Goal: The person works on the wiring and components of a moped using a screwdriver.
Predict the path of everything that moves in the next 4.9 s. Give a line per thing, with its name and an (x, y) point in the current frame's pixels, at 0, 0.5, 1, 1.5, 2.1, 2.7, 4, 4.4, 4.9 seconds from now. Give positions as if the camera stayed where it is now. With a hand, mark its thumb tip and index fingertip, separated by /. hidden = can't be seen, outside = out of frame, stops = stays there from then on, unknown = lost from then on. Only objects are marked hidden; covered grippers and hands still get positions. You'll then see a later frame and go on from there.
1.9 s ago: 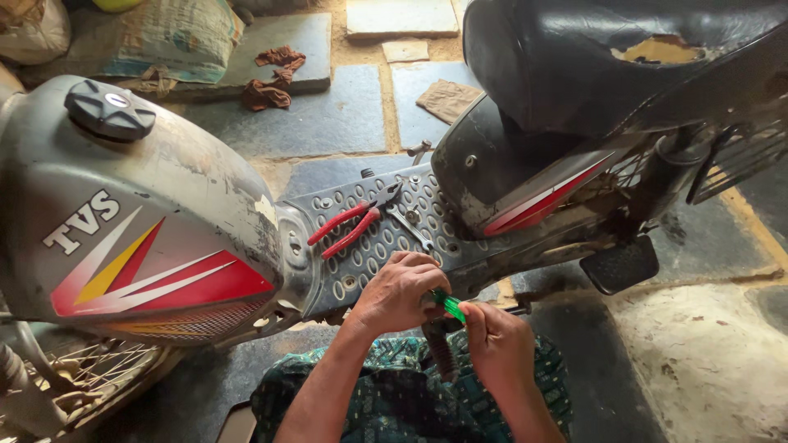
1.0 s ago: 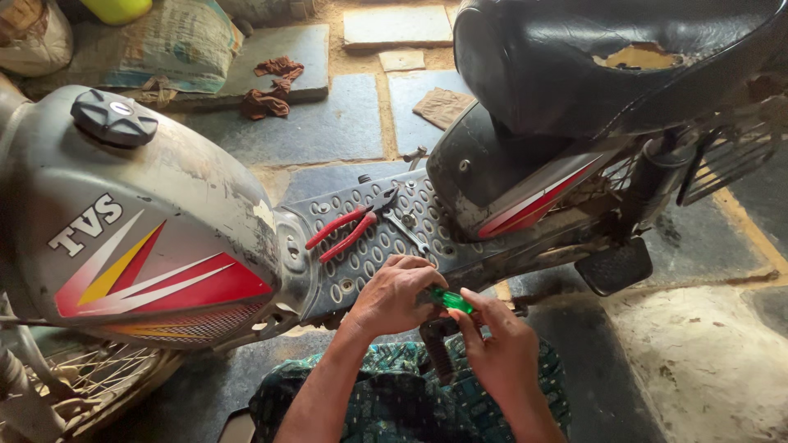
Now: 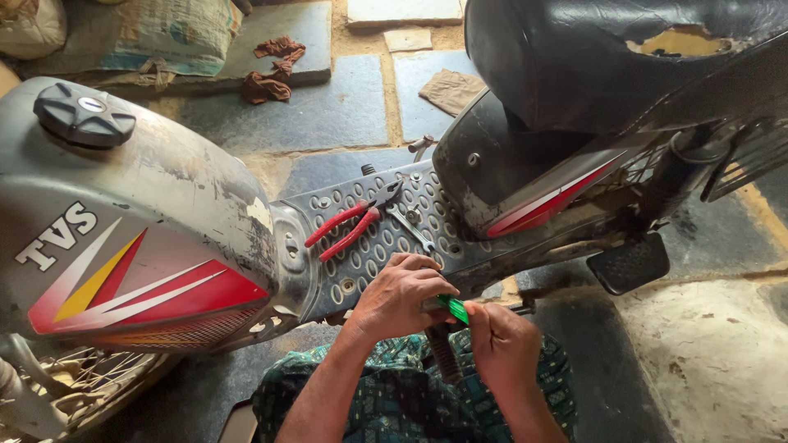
left hand: (451, 321)/(452, 293) (441, 317)/(451, 293) (442, 311)/(454, 287) (442, 321)/(452, 287) (448, 321)/(447, 294) (443, 314)/(450, 288) (446, 324)/(447, 291) (445, 319)/(446, 293) (434, 301)/(450, 281)
right hand: (470, 305)/(467, 306) (469, 311)/(466, 313) (473, 329)/(459, 295) (458, 317)/(482, 326) (464, 308)/(461, 313) (459, 319)/(475, 319) (461, 307)/(467, 320) (467, 301)/(469, 326) (468, 319)/(464, 285)

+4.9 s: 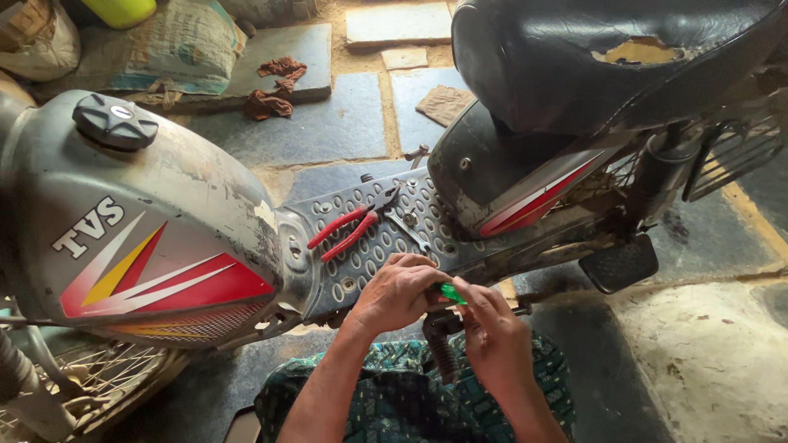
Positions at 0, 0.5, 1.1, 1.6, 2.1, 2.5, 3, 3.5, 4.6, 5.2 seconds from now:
green-handled screwdriver: (451, 293) (452, 299) (444, 303) (449, 302) (452, 296) (451, 295) (451, 299) (451, 296) (426, 310) (436, 317)
left hand: (432, 296)/(447, 277) (439, 312)/(447, 281) (444, 319)/(443, 286) (442, 312)/(441, 289) (434, 304)/(445, 283) (443, 312)/(449, 281) (444, 316)/(447, 285) (440, 307)/(449, 286) (416, 310)/(425, 289) (418, 318)/(433, 295)
right hand: (464, 311)/(458, 277) (454, 315)/(467, 296) (453, 304)/(477, 324) (464, 299)/(457, 302) (464, 310)/(475, 286) (462, 311)/(465, 285) (456, 302)/(483, 320) (455, 303)/(472, 307) (434, 323)/(431, 305) (417, 324)/(445, 313)

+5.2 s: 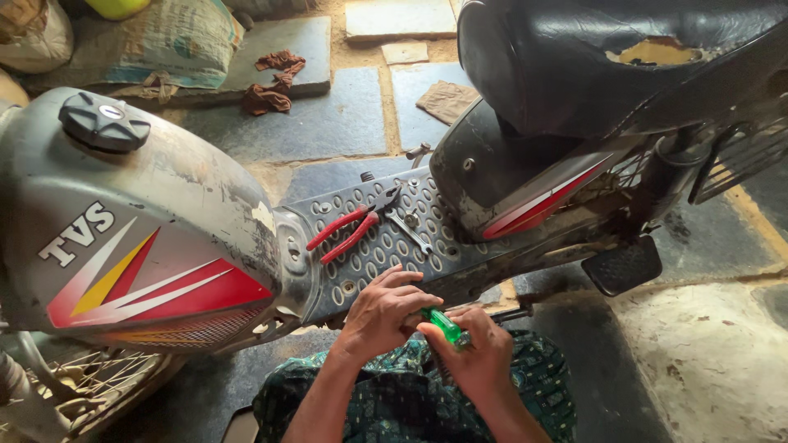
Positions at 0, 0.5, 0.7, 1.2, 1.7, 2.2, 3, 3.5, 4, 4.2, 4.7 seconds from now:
green-handled screwdriver: (441, 322) (437, 316) (425, 310) (439, 325) (431, 326) (428, 324) (433, 320) (429, 317) (440, 322) (440, 320) (433, 323)
right hand: (422, 330)/(450, 319) (449, 332)/(445, 303) (443, 330)/(433, 308) (422, 334)/(450, 321) (426, 341)/(430, 313) (411, 339)/(425, 310) (432, 342)/(421, 319) (429, 337)/(427, 309) (425, 336)/(450, 312) (429, 337)/(445, 301) (433, 337)/(437, 316)

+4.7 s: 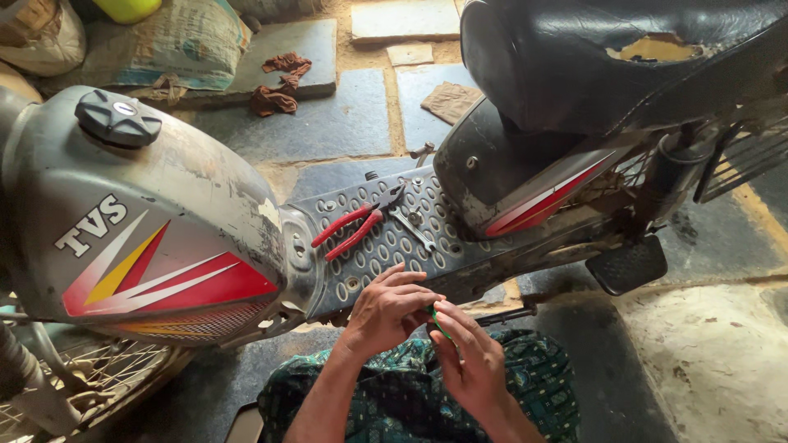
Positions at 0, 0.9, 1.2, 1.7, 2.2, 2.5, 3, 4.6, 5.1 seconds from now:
green-handled screwdriver: (436, 320) (438, 324) (433, 322) (372, 334) (244, 304) (150, 342) outside (139, 183) (261, 201)
moped steering assembly (handlebar, fork and front wheel): (37, 394) (37, 394) (37, 394) (37, 394) (37, 394) (37, 394) outside hidden outside
left hand: (427, 317)/(439, 296) (425, 317)/(436, 295) (422, 328)/(425, 305) (367, 336)/(364, 314) (223, 412)/(187, 371) outside/(22, 431) outside unknown
right hand: (436, 333)/(440, 312) (426, 329)/(436, 305) (423, 324)/(433, 308) (354, 334)/(361, 305) (216, 319)/(211, 274) (60, 386)/(55, 305) outside (113, 204)/(86, 175) (222, 215)/(228, 179)

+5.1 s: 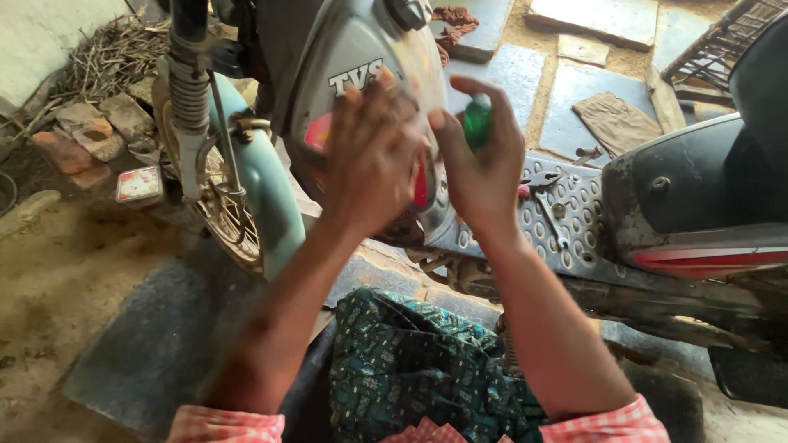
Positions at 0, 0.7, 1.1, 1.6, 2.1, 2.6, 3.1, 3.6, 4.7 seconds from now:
green-handled screwdriver: (475, 121) (550, 238) (541, 226) (554, 182) (541, 173) (542, 176) (540, 175) (522, 173) (515, 217)
left hand: (419, 142)/(421, 120) (485, 246)/(505, 222) (476, 223)/(494, 203) (482, 201)/(504, 170) (477, 191)/(492, 162) (475, 197)/(492, 164) (485, 195)/(497, 161) (474, 187)/(483, 167) (481, 212)/(497, 186)
right hand: (438, 119)/(454, 89) (600, 255)/(591, 222) (588, 244)/(606, 216) (609, 183)/(619, 163) (579, 171)/(616, 153) (578, 180)/(618, 163) (570, 176)/(611, 154) (557, 182)/(578, 152) (547, 244)/(560, 228)

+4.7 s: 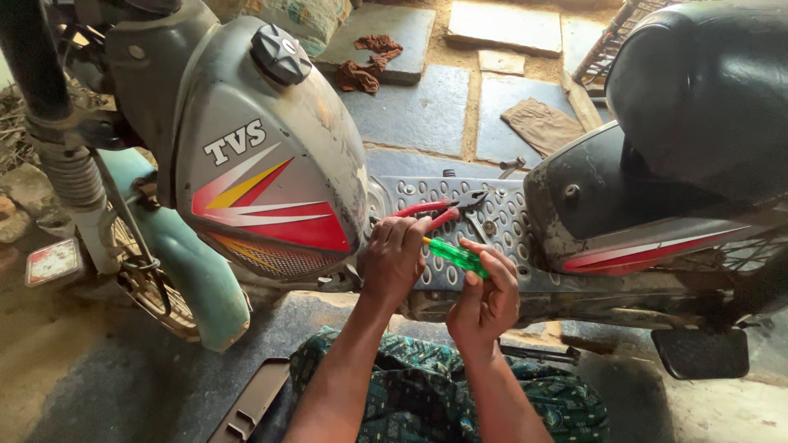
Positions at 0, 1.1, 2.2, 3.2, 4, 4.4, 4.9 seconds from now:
green-handled screwdriver: (441, 250) (415, 244) (421, 231) (423, 236) (426, 243) (409, 241) (414, 245)
left hand: (417, 243)/(426, 217) (391, 232)/(370, 200) (405, 237)/(372, 214) (403, 230)/(364, 195) (397, 234)/(393, 204) (400, 242)/(396, 208) (400, 240)/(402, 209)
right hand: (475, 272)/(484, 255) (442, 267)/(448, 249) (442, 243)/(448, 224) (454, 248)/(457, 229) (424, 257)/(458, 247) (433, 269)/(423, 242) (432, 263)/(437, 244)

